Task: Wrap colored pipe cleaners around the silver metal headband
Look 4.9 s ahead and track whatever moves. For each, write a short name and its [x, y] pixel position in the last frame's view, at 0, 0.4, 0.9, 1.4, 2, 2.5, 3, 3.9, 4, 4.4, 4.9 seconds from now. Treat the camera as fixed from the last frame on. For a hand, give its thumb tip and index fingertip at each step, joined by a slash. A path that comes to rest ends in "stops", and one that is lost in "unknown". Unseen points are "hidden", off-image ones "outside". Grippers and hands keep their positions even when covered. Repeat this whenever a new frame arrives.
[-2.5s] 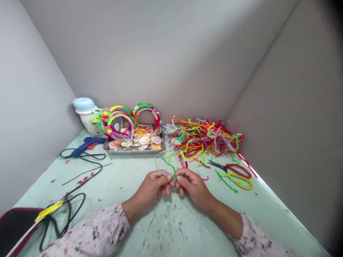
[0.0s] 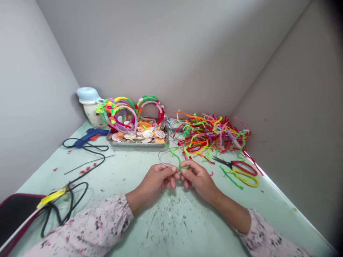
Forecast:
left hand: [177, 168]/[179, 175] [177, 169]/[180, 175] [177, 169]/[181, 177] [178, 169]/[180, 177] [178, 168]/[180, 178] [175, 165]/[178, 173] [175, 165]/[179, 174] [177, 167]/[180, 173] [176, 168]/[179, 173] [174, 169]/[178, 164] [175, 170]/[178, 171]

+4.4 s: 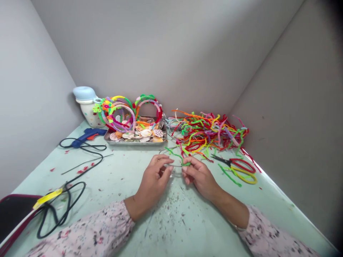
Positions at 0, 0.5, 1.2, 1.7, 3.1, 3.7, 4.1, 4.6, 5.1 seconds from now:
green pipe cleaner: [179, 156] [176, 158] [176, 164] [174, 162] [174, 164] [168, 179] [167, 177] [173, 187] [175, 188]
left hand: [172, 167]/[176, 162] [173, 168]/[176, 169] [173, 168]/[176, 170] [172, 168]/[176, 168] [173, 168]/[175, 170] [176, 168]/[177, 173] [177, 169]/[177, 179] [180, 173]/[177, 178] [180, 175]/[177, 179]
right hand: [183, 168]/[183, 165] [183, 168]/[183, 166] [184, 168]/[183, 166] [184, 168]/[183, 165] [188, 162]/[185, 162] [185, 170]/[182, 171] stops

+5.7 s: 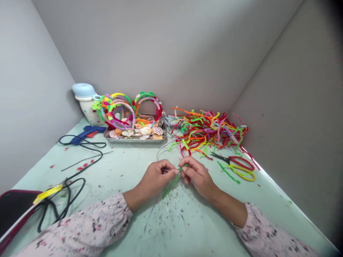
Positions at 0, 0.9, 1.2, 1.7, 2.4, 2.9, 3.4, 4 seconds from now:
green pipe cleaner: [173, 183] [171, 180] [171, 180] [176, 170] [177, 170] [177, 169] stops
left hand: [179, 171]/[176, 174] [178, 170]/[174, 174] [178, 170]/[175, 172] [178, 171]/[174, 172] [178, 171]/[173, 173] [177, 171]/[172, 171] [175, 170]/[173, 168] [173, 169]/[174, 168]

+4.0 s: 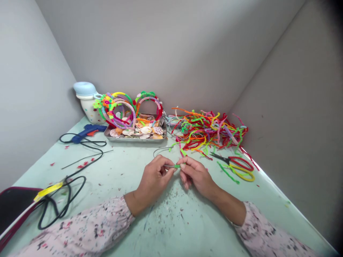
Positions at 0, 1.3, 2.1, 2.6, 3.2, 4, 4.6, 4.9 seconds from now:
silver metal headband: [154, 153] [165, 141] [163, 142] [162, 144] [161, 145] stops
green pipe cleaner: [176, 166] [179, 159] [172, 156] [173, 156] [173, 155] [174, 155] [171, 157] [173, 155]
left hand: [174, 168]/[174, 167] [177, 171]/[179, 172] [174, 163]/[171, 172] [173, 162]/[168, 172] [173, 162]/[169, 170] [172, 160]/[169, 169] [172, 161]/[168, 169] [173, 160]/[171, 167]
right hand: [181, 164]/[178, 166] [185, 163]/[187, 161] [179, 168]/[180, 168] [178, 169]/[180, 169] [179, 167]/[182, 168] stops

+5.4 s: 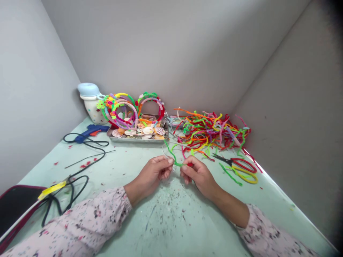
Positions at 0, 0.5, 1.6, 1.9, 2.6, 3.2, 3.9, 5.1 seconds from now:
left hand: [174, 160]/[171, 168] [174, 160]/[172, 166] [174, 160]/[174, 165] stops
right hand: [183, 166]/[185, 169] [183, 165]/[185, 168] [183, 165]/[185, 169] [183, 165]/[185, 169] [183, 164]/[182, 163] stops

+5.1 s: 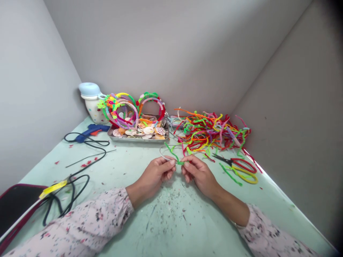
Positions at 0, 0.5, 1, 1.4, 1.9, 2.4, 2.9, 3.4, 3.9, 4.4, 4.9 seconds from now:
green pipe cleaner: [175, 156] [176, 156] [176, 156] [177, 156] [176, 156] [177, 156] [176, 157] [175, 157] [174, 161] [174, 165] [174, 171]
left hand: [177, 161]/[177, 163] [177, 162]/[177, 162] [177, 162]/[178, 163] [177, 162]/[178, 162] [177, 163]/[179, 163] [179, 165]/[178, 167] [177, 164]/[176, 156] [178, 165]/[179, 163] [179, 165]/[179, 164] stops

